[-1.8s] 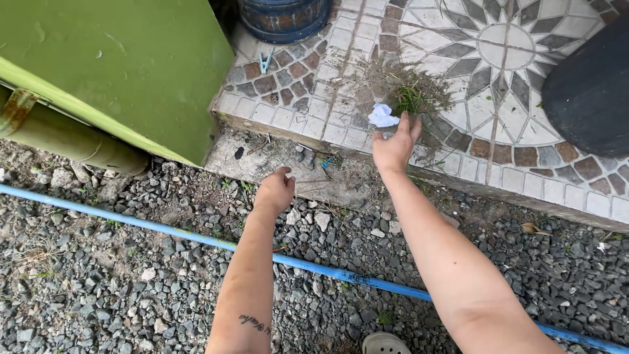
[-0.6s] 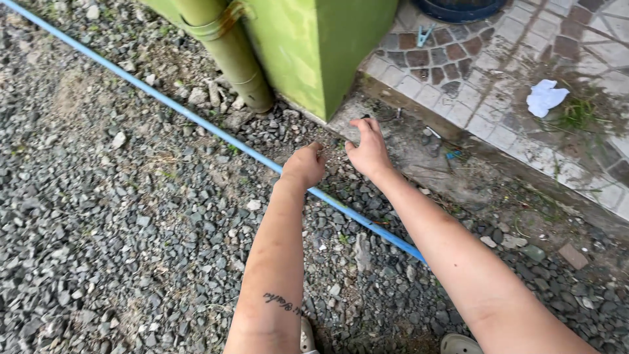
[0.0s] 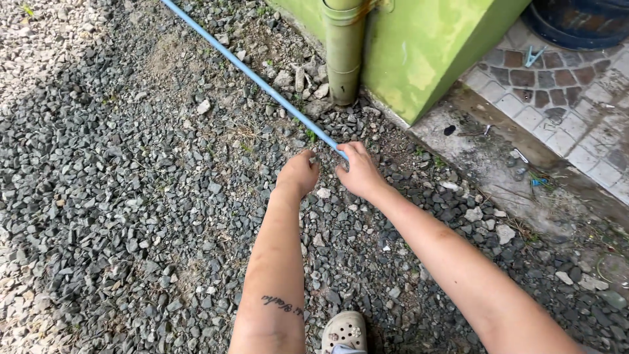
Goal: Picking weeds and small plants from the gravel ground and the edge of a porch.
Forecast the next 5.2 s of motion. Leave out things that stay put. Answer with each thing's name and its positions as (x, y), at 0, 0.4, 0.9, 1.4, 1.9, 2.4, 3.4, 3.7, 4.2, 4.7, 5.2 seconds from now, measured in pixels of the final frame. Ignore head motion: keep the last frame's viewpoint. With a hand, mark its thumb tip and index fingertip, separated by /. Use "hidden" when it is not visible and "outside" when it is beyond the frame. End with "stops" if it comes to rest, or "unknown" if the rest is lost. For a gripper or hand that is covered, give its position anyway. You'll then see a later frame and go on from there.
tangled bunch of dry grass: (239, 138) (239, 138) (239, 138) (239, 138) (239, 138) (228, 134) (207, 128) (204, 128) (224, 113) (273, 120) (289, 115)
left hand: (317, 165)/(312, 155) (269, 166)/(269, 155) (248, 172)/(251, 162) (296, 166)/(298, 158) (278, 156)/(278, 152) (231, 138)/(230, 134) (212, 136)/(218, 131) (212, 142)/(219, 124) (235, 117)/(235, 116) (269, 119)/(275, 117) (213, 157)/(209, 149)
right hand: (337, 168)/(339, 147) (328, 169)/(329, 151) (328, 170)/(331, 157) (356, 167)/(356, 156) (374, 172)/(368, 161) (357, 163)/(354, 151) (277, 130)/(277, 120) (269, 136)/(267, 129) (264, 132)/(263, 117) (274, 117)/(269, 106) (285, 114)/(284, 107)

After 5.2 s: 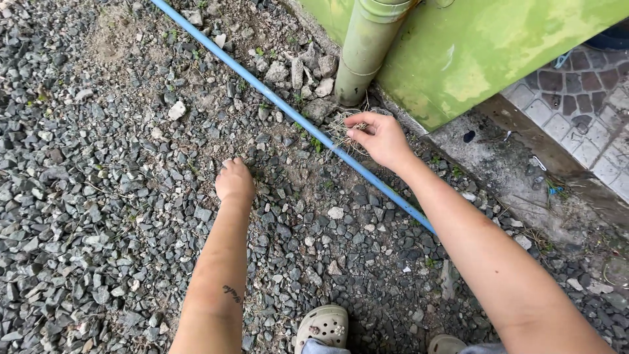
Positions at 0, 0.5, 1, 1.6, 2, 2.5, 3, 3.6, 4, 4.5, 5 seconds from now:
tangled bunch of dry grass: (349, 131) (358, 143) (356, 141) (359, 138) (382, 141) (397, 134) (397, 133) (379, 121) (378, 115) (377, 119) (380, 123)
long blue pipe: (339, 152) (339, 152) (339, 152) (339, 152) (339, 152) (345, 170) (326, 198) (325, 176) stops
small leafy green weed: (316, 145) (316, 145) (316, 145) (316, 145) (316, 145) (316, 145) (316, 145) (316, 145) (313, 146) (311, 145) (303, 140)
left hand: (242, 176)/(235, 166) (242, 171)/(239, 166) (235, 168)/(234, 167) (352, 139)/(351, 147) (368, 131)/(375, 144) (338, 177)/(337, 160) (324, 212)/(322, 195) (327, 159)/(321, 154) (324, 152)/(312, 136) (320, 146)/(313, 137) (303, 147)/(305, 144)
right hand: (349, 133)/(345, 123) (353, 142)/(350, 133) (354, 141)/(351, 132) (352, 151)/(351, 134) (378, 142)/(377, 135) (403, 126)/(402, 119) (401, 128)/(400, 122) (383, 115)/(383, 109) (381, 110)/(380, 103) (381, 112)/(381, 106) (386, 117)/(385, 112)

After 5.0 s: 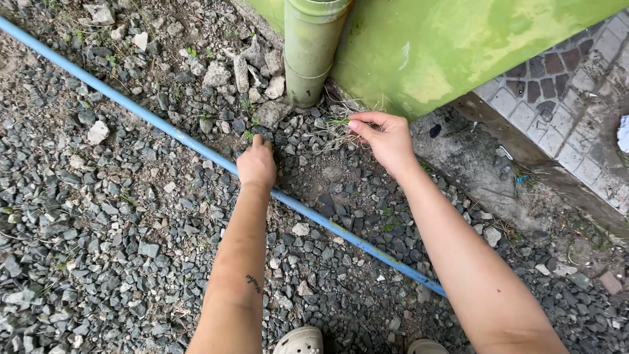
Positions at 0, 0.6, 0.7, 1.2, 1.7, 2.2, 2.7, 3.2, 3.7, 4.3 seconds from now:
tangled bunch of dry grass: (345, 128) (347, 133) (348, 134) (351, 135) (354, 145) (361, 156) (398, 161) (446, 175) (493, 160) (561, 169)
small leafy green weed: (265, 144) (247, 136) (245, 133) (247, 134) hidden hidden hidden hidden hidden hidden
left hand: (264, 157)/(266, 152) (242, 130)/(242, 131) (240, 129)/(239, 130) (252, 135)/(242, 133) (257, 129)/(254, 126) (265, 126)/(262, 124) (268, 119)/(269, 116) (272, 129)/(273, 130) (308, 151)/(300, 147) (454, 136)/(445, 152)
right hand: (351, 124)/(349, 117) (353, 126)/(351, 121) (353, 127)/(352, 122) (354, 128)/(352, 122) (358, 135)/(357, 129) (362, 151)/(360, 145) (399, 155)/(397, 147) (453, 177)/(451, 168) (507, 173)/(504, 162) outside

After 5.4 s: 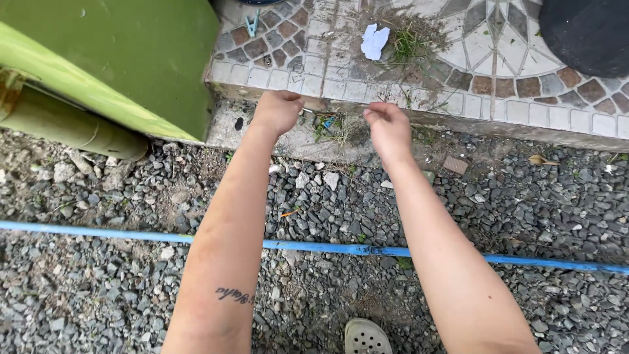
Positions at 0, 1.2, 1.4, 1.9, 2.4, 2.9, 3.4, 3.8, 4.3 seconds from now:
left hand: (302, 100)/(298, 98) (380, 100)/(371, 100) (392, 103)/(387, 99) (403, 153)/(399, 151) (367, 187)/(370, 174) (352, 188)/(356, 175) (358, 188)/(358, 182) (373, 189)/(371, 173) (369, 184)/(365, 179)
right hand: (368, 112)/(370, 107) (430, 153)/(427, 146) (447, 153)/(443, 147) (427, 153)/(425, 148) (427, 161)/(426, 155) (428, 159)/(425, 153) (425, 159)/(421, 155) (425, 159)/(422, 155) (433, 162)/(430, 158)

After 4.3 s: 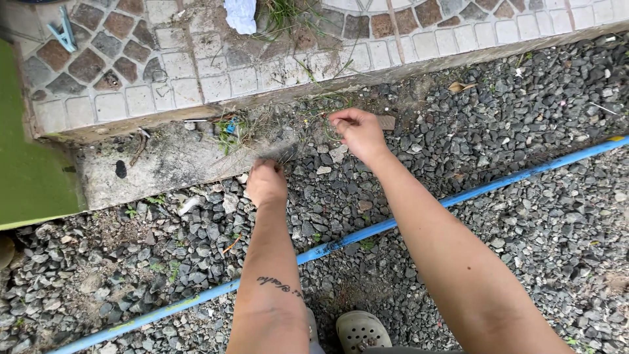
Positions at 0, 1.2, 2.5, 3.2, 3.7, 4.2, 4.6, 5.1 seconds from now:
left hand: (281, 171)/(275, 166) (285, 158)/(275, 151) (262, 153)/(241, 119) (322, 163)/(323, 155) (352, 164)/(354, 155) (353, 154)/(348, 150) (361, 158)/(360, 146) (371, 152)/(372, 139)
right hand: (335, 122)/(331, 118) (346, 123)/(342, 119) (381, 120)/(376, 115) (481, 158)/(479, 147) (547, 154)/(546, 141) (583, 143)/(576, 127) (562, 128)/(553, 113) (461, 129)/(454, 112)

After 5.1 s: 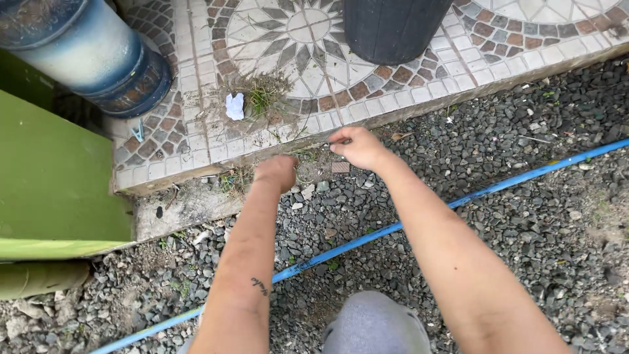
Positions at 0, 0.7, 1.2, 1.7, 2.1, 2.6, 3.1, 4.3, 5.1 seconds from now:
tuft of green grass with roots: (308, 157) (308, 157) (308, 157) (308, 157) (308, 157) (308, 157) (308, 157) (308, 194) (313, 172)
left hand: (286, 173)/(293, 167) (279, 198)/(282, 195) (270, 202)/(274, 198) (290, 198)/(295, 192) (299, 201)/(303, 193) (287, 198)/(292, 187) (285, 193)/(289, 182) (297, 201)/(299, 191) (294, 159)/(298, 156)
right hand: (333, 151)/(332, 142) (298, 175)/(297, 163) (303, 183)/(298, 160) (312, 171)/(306, 151) (333, 168)/(330, 148) (340, 176)/(345, 166) (343, 191)/(345, 178) (321, 211)/(307, 208) (318, 182)/(313, 175)

